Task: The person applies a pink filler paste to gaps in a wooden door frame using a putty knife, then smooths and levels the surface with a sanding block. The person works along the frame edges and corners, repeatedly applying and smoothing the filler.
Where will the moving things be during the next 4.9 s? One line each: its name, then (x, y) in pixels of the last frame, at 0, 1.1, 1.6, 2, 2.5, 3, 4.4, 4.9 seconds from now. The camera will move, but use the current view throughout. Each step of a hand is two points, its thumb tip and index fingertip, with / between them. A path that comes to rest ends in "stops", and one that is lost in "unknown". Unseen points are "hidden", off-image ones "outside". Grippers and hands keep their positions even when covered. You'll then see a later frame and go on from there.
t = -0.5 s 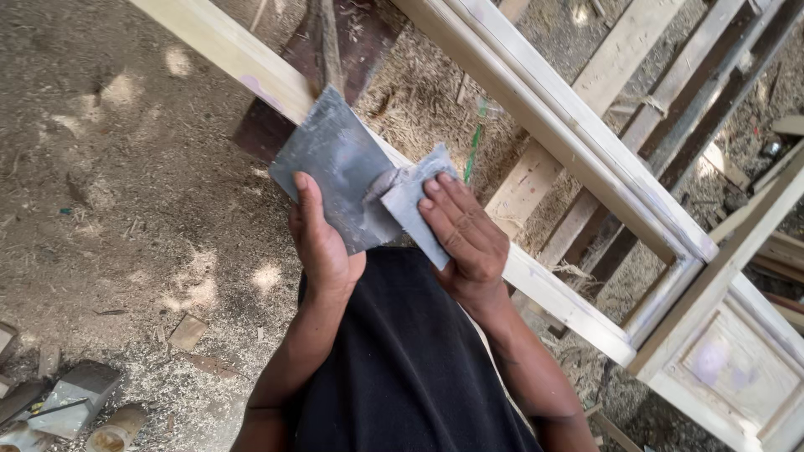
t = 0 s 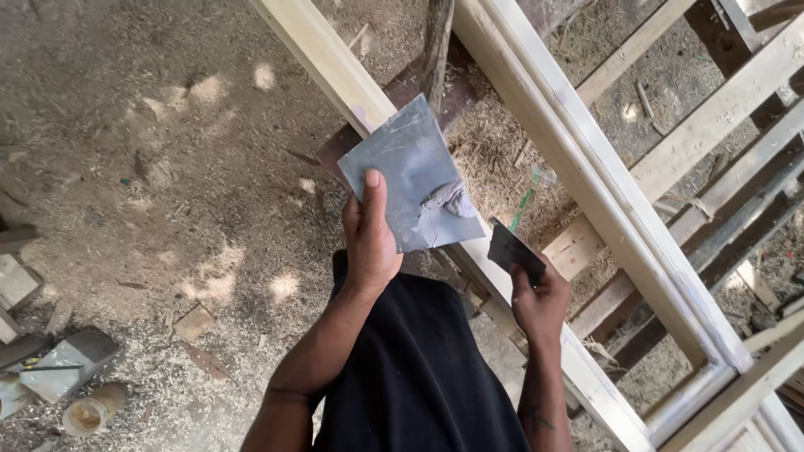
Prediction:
large metal plate with pink filler: (411, 178) (514, 185) (671, 341) (716, 361) (711, 249) (637, 214) (603, 186) (605, 185)
small metal putty scraper: (516, 254) (555, 299) (693, 450) outside (709, 410) (692, 372) (683, 363) (684, 357)
left hand: (368, 177)/(396, 167) (516, 165)/(520, 144) (679, 339)/(657, 324) (728, 360)/(696, 354) (729, 236)/(706, 230) (664, 198)/(639, 194) (630, 170)/(607, 164) (633, 169)/(604, 165)
right hand: (517, 266)/(514, 257) (552, 313)/(568, 291) outside/(698, 446) outside (707, 410)/(709, 410) (698, 375)/(697, 379) (687, 366)/(680, 361) (688, 358)/(681, 354)

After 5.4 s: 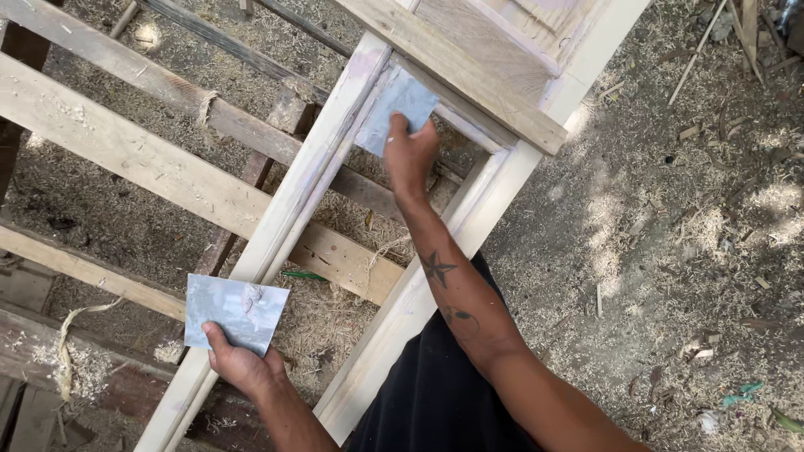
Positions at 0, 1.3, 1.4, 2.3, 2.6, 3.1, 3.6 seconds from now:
large metal plate with pink filler: (234, 314) (241, 307) (243, 306) (242, 308) (251, 294) (261, 317) (342, 308)
small metal putty scraper: (397, 113) (394, 122) (394, 119) (385, 176) (359, 230) (344, 312) (468, 311)
left hand: (203, 327)/(212, 309) (210, 318)/(221, 303) (212, 319)/(224, 303) (210, 320)/(221, 303) (213, 312)/(224, 283) (227, 354)/(231, 303) (304, 335)/(317, 294)
right hand: (395, 117)/(394, 124) (395, 124)/(394, 132) (395, 120)/(393, 122) (383, 180)/(381, 178) (368, 236)/(356, 228) (354, 343)/(334, 332) (481, 312)/(462, 306)

